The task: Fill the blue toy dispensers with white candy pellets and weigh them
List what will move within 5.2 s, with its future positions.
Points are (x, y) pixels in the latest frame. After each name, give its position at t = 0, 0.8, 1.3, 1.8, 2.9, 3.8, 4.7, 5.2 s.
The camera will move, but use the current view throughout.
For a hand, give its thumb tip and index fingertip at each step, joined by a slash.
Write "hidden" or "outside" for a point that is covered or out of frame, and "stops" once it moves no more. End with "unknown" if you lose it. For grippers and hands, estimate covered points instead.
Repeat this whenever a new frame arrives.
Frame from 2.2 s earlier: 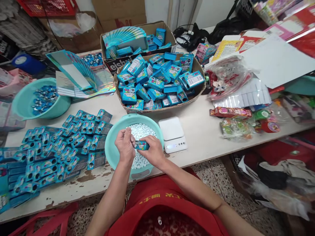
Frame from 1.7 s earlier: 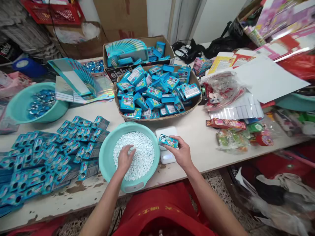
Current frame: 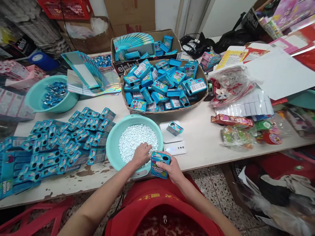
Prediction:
blue candy dispenser: (160, 165) (158, 174) (159, 154) (145, 148) (145, 147) (150, 145) (142, 149) (143, 148)
left hand: (153, 150)/(151, 149) (131, 139)/(134, 141) (129, 134)/(129, 139) (130, 131)/(130, 137) (128, 128)/(132, 133) (131, 135)/(132, 136) (128, 133)/(127, 136) (128, 128)/(128, 135)
right hand: (157, 163)/(157, 153) (166, 152)/(147, 154) (163, 147)/(154, 138) (140, 153)/(144, 145) (141, 150)/(143, 143) (145, 148)/(149, 141) (140, 152)/(142, 145) (140, 150)/(142, 143)

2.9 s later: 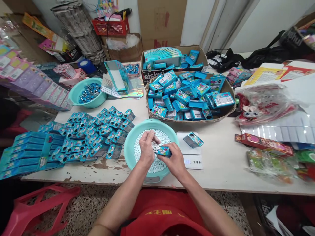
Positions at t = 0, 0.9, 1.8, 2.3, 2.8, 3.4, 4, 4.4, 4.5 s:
blue candy dispenser: (163, 151) (167, 151) (159, 153) (161, 152) (163, 151) (161, 150) (200, 179) (224, 162) (226, 161)
left hand: (152, 130)/(154, 135) (151, 137)/(150, 138) (150, 135)/(148, 137) (152, 130)/(150, 136) (152, 129)/(153, 137) (151, 128)/(148, 134) (173, 139)/(174, 136) (195, 141)/(197, 135) (193, 145)/(194, 137)
right hand: (159, 153)/(162, 147) (164, 152)/(168, 146) (157, 156)/(160, 149) (158, 153)/(161, 147) (158, 153)/(162, 146) (158, 151)/(162, 143) (202, 178)/(206, 172) (225, 158)/(237, 158) (217, 155)/(233, 149)

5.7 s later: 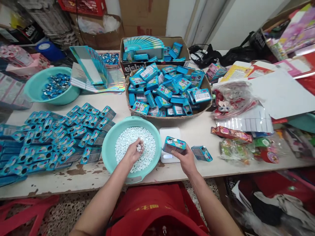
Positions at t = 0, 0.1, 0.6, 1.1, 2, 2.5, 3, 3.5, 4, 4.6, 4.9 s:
blue candy dispenser: (174, 145) (178, 141) (177, 138) (177, 137) (177, 137) (177, 137) (165, 131) (85, 184) (88, 167) stops
blue candy dispenser: (202, 153) (202, 153) (202, 153) (202, 153) (202, 153) (202, 153) (202, 152) (188, 142) (180, 141) stops
left hand: (141, 136)/(142, 141) (140, 138)/(142, 142) (138, 137)/(140, 140) (143, 135)/(144, 138) (179, 136)/(174, 134) (177, 135)/(175, 134) (161, 137)/(161, 135) (81, 187)/(75, 192) (84, 173)/(80, 178) (158, 140)/(157, 142) (164, 142)/(164, 142)
right hand: (172, 151)/(175, 145) (175, 145)/(178, 141) (179, 144)/(184, 135) (190, 164)/(191, 161) (195, 165)/(194, 163) (205, 163)/(208, 164) (200, 151)/(205, 148) (186, 143)/(190, 139) (177, 144)/(182, 135) (194, 157)/(195, 154) (194, 156)/(194, 153)

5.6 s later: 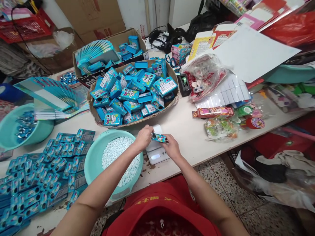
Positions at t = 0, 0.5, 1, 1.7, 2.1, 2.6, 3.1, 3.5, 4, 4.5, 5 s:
blue candy dispenser: (158, 138) (159, 137) (158, 138) (158, 138) (159, 139) (133, 158) (122, 164) (122, 163) (48, 226) (52, 217) (56, 210)
blue candy dispenser: hidden hidden hidden hidden hidden hidden hidden hidden hidden (113, 109) (106, 166)
left hand: (150, 135)/(153, 134) (150, 136)/(155, 135) (133, 140)/(135, 140) (127, 154)/(128, 155) (131, 163)/(132, 160) (111, 166)/(115, 164) (109, 169)/(115, 163) (104, 170)/(107, 162) outside/(37, 235) unknown
right hand: (161, 142)/(160, 135) (161, 142)/(160, 135) (181, 153)/(184, 148) (176, 155)/(179, 150) (157, 145)/(161, 134) (132, 164)/(134, 154) (120, 169)/(119, 161) (119, 169)/(120, 159) (105, 129)/(113, 113) (111, 111)/(115, 108) (108, 162)/(111, 159)

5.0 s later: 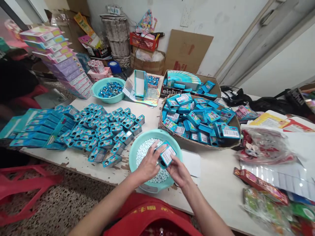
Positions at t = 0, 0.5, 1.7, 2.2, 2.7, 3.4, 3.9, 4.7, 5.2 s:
blue candy dispenser: (167, 154) (176, 179) (173, 165) (166, 161) (168, 158) (169, 157) (172, 158) (176, 162) (164, 163)
left hand: (160, 164)/(163, 147) (165, 169)/(168, 159) (160, 145)/(160, 148) (164, 142)/(161, 144) (166, 140)/(163, 145) (169, 140)/(168, 144) (166, 139)/(166, 142) (163, 161)/(159, 160) (160, 143)/(158, 146)
right hand: (172, 153)/(169, 151) (174, 180)/(176, 168) (169, 168)/(173, 163) (162, 163)/(166, 158) (163, 161)/(166, 155) (164, 159)/(168, 154) (169, 161)/(172, 155) (175, 163)/(177, 157) (161, 165)/(163, 159)

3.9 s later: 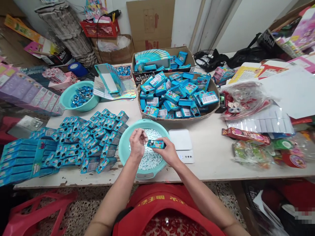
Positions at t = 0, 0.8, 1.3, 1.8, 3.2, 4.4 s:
blue candy dispenser: (156, 144) (161, 146) (152, 151) (154, 148) (160, 146) (183, 135)
left hand: (142, 129)/(144, 132) (153, 149)/(149, 150) (138, 135)/(138, 138) (140, 131)/(140, 138) (143, 139)/(141, 136) (145, 139)/(147, 142)
right hand: (153, 148)/(156, 141) (158, 148)/(161, 141) (148, 154)/(149, 148) (148, 152)/(150, 146) (158, 150)/(161, 142) unknown

